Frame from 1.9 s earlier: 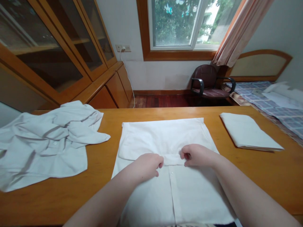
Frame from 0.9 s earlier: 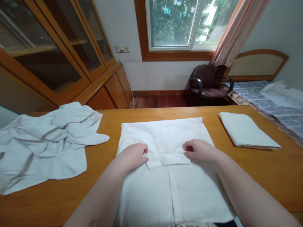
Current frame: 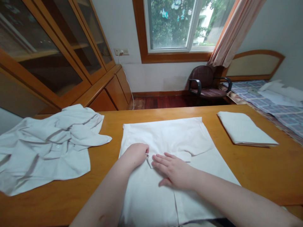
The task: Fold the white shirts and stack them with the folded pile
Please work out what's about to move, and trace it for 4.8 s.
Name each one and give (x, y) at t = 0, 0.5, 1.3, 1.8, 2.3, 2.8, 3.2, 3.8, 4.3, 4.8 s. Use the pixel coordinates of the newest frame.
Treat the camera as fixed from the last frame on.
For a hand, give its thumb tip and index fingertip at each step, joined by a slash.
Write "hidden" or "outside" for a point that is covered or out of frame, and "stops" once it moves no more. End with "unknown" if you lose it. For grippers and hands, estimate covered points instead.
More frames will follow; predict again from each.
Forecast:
left hand: (145, 154)/(147, 155) (146, 156)/(149, 157) (148, 151)/(148, 153) (151, 149)/(150, 153) (148, 157)/(151, 151) (145, 154)/(150, 153) (143, 155)/(148, 153) (146, 153)/(152, 151) (151, 154)/(152, 154) (151, 151)/(150, 156)

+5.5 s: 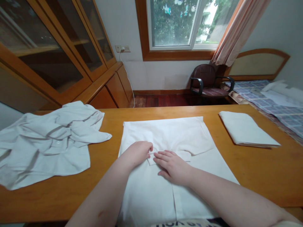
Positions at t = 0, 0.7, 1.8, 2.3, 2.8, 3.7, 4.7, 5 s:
left hand: (148, 155)/(151, 152) (147, 151)/(150, 151) (146, 157)/(147, 160) (150, 136)/(152, 132) (160, 148)/(159, 134) (186, 154)/(184, 152) (178, 152)/(178, 151) (158, 146)/(160, 135)
right hand: (159, 175)/(153, 161) (159, 174)/(154, 159) (160, 174)/(154, 161) (160, 173)/(156, 162) (171, 160)/(167, 156) (192, 154)/(194, 155) (184, 151)/(182, 136) (184, 154)/(182, 136)

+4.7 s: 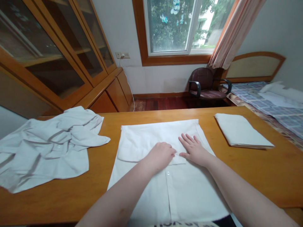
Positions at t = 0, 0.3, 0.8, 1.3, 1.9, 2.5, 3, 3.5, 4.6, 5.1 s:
white button-up shirt: (168, 172) (167, 170) (167, 169) (167, 171) (167, 170) (166, 169) (166, 169) (166, 168) (166, 164) (165, 153)
left hand: (173, 155)/(173, 153) (155, 149)/(157, 138) (152, 154)/(154, 140) unknown
right hand: (180, 154)/(179, 138) (180, 156)/(178, 139) (185, 151)/(185, 137) (168, 143)/(168, 129) (183, 126)/(193, 119) stops

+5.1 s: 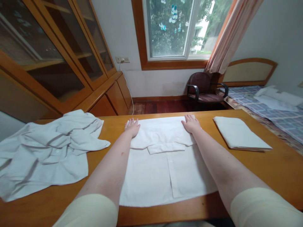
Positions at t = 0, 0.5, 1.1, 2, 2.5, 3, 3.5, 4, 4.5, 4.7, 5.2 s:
white button-up shirt: (166, 156) (167, 156) (167, 156) (168, 168) (167, 140) (167, 137) (167, 136) (168, 138) (172, 140) stops
left hand: (139, 124)/(137, 119) (133, 123)/(128, 121) (131, 123)/(130, 122) (120, 164)/(123, 155) (133, 138)/(134, 132) (179, 164)/(176, 149) (183, 167)/(175, 150) (182, 167)/(175, 150) (181, 169)/(176, 156) (181, 169)/(175, 158) (173, 159)/(175, 151)
right hand: (182, 120)/(186, 115) (190, 119)/(194, 117) (194, 117)/(194, 118) (211, 156)/(207, 152) (198, 137)/(197, 132) (185, 137)/(182, 131) (179, 135)/(176, 134) (187, 143)/(184, 143) (190, 153)/(189, 153) (187, 158)/(187, 155) (187, 159)/(186, 157)

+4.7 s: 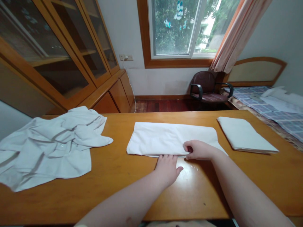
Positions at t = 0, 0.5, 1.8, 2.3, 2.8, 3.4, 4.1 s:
left hand: (183, 168)/(177, 157) (175, 158)/(177, 150) (175, 158)/(175, 155) (176, 155)/(174, 155) (170, 155)/(169, 151) (134, 145)/(129, 149) (133, 147)/(130, 152)
right hand: (189, 158)/(190, 154) (189, 158)/(189, 157) (175, 146)/(174, 134) (184, 135)/(190, 126) (185, 134)/(195, 127) unknown

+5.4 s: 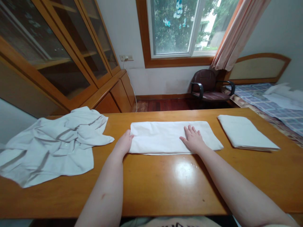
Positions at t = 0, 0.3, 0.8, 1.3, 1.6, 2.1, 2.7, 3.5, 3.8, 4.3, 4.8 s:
left hand: (133, 135)/(132, 135) (133, 134)/(132, 134) (134, 135)/(131, 134) (132, 135)/(128, 132) (154, 140)/(152, 130) (162, 157)/(161, 135) (154, 140)/(150, 130) (189, 141)/(186, 130) (174, 134)/(170, 125) (147, 130)/(142, 123) (146, 129)/(140, 123)

